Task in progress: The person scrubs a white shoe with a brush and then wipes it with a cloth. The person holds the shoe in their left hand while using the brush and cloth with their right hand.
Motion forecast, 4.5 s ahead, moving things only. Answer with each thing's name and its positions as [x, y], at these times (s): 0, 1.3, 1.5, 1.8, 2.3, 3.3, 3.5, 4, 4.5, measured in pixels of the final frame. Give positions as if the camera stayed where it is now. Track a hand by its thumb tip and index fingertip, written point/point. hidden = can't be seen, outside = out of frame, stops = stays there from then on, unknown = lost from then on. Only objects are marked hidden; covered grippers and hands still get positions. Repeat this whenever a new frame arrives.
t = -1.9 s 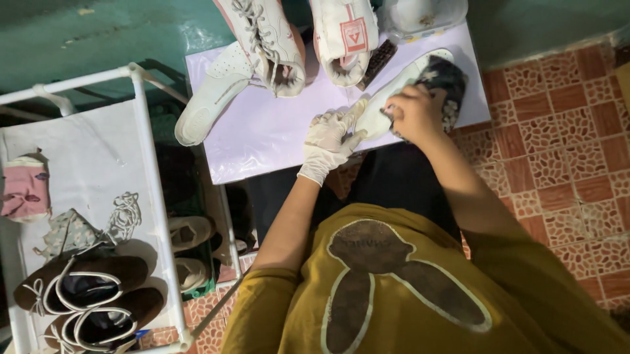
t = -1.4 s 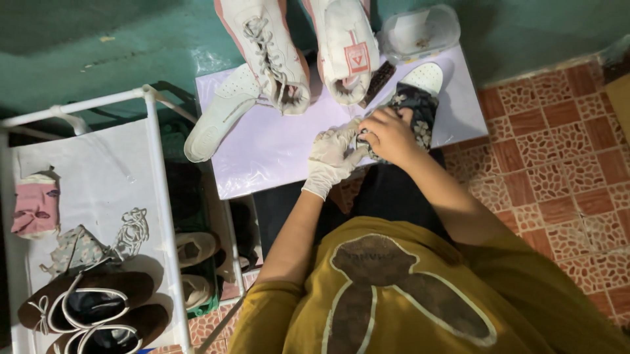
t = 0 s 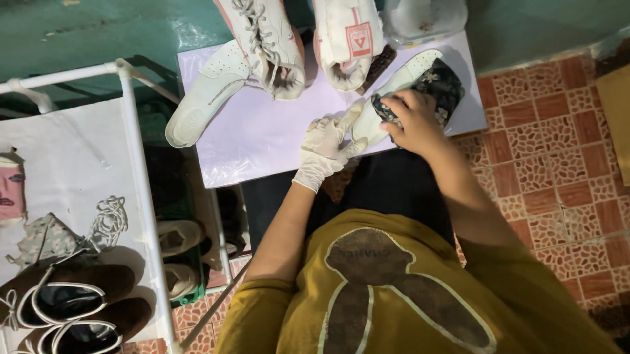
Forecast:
dark floral cloth: [436, 92] [422, 93] [434, 93] [410, 104] [411, 111] [406, 117] [433, 111] [405, 115] [428, 104]
left hand: [367, 150]/[360, 107] [361, 131]/[360, 124] [359, 130]/[358, 122] [355, 127]/[353, 124] [353, 133]/[351, 132] [345, 135]/[350, 121] [343, 136]/[349, 116] [344, 133]/[351, 114] [350, 135]/[354, 119]
right hand: [379, 127]/[381, 99] [392, 140]/[388, 141] [396, 126]/[389, 125] [379, 142]/[368, 146] [376, 145]/[361, 141] [371, 153]/[354, 149] [392, 145]/[378, 134] [376, 154]/[361, 153] [391, 136]/[376, 127]

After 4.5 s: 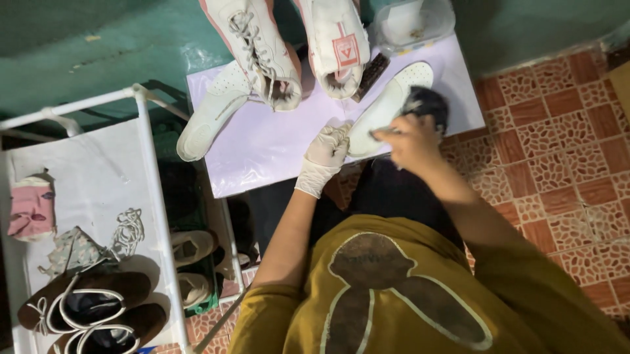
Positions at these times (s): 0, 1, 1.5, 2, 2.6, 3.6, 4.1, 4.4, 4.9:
white shoe insole: [389, 106] [390, 114] [389, 111] [389, 110] [387, 112] [397, 121] [388, 126] [389, 111] [395, 115]
dark floral cloth: [425, 110] [459, 101] [462, 94] [485, 97] [469, 112] [449, 135] [453, 117] [425, 117] [483, 108]
left hand: [349, 143]/[353, 128] [368, 151]/[358, 114] [372, 151]/[357, 111] [368, 157]/[353, 113] [367, 160]/[352, 112] [342, 129]/[344, 123] [373, 163]/[355, 122] [370, 156]/[359, 118] [370, 156]/[358, 116]
right hand: [391, 142]/[376, 135] [410, 99]/[399, 92] [412, 96]/[401, 89] [441, 86]/[435, 78] [422, 113]/[412, 102] [462, 104]/[464, 93] [400, 124]/[391, 119] [380, 134]/[367, 131] [446, 92]/[435, 85]

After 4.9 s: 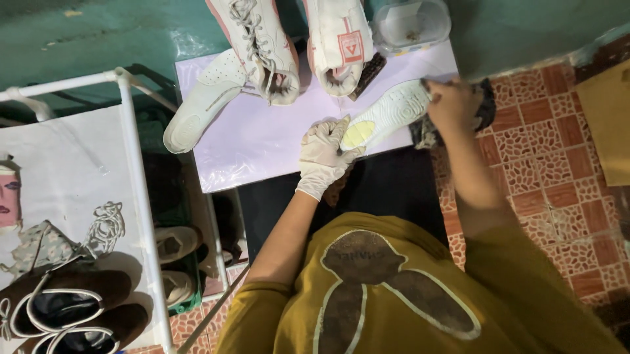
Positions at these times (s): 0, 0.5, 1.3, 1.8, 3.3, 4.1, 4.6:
white shoe insole: [387, 114] [386, 116] [302, 140] [302, 149] [389, 115] [387, 107] [384, 107]
dark floral cloth: [471, 111] [467, 108] [440, 115] [414, 112] [423, 132] [408, 125] [405, 124]
left hand: [361, 155]/[350, 115] [362, 157]/[350, 117] [266, 184]/[258, 166] [235, 184]/[250, 181] [373, 154]/[361, 107] [364, 162]/[350, 112] [364, 171]/[349, 113]
right hand: [435, 94]/[425, 86] [425, 99]/[415, 91] [394, 116]/[390, 113] [370, 119]/[360, 118] [407, 102]/[405, 93] [359, 143]/[352, 139] [358, 160]/[353, 159]

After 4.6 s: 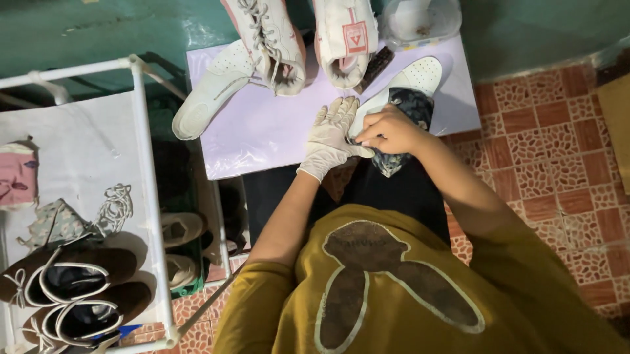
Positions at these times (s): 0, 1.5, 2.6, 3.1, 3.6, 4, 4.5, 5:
dark floral cloth: [409, 112] [451, 97] [452, 116] [445, 104] [447, 98] [439, 88] [454, 110] [413, 121]
left hand: [367, 159]/[354, 101] [370, 151]/[358, 101] [375, 142]/[358, 98] [367, 148]/[360, 101] [370, 141]/[357, 100] [369, 140]/[357, 99] [374, 148]/[356, 96] [369, 145]/[354, 91]
right hand: [361, 147]/[356, 145] [399, 115]/[396, 114] [437, 82]/[438, 78] [413, 125]/[438, 72] [441, 105]/[450, 96] [436, 78]/[443, 71] [408, 89]/[415, 79] [355, 121]/[357, 118]

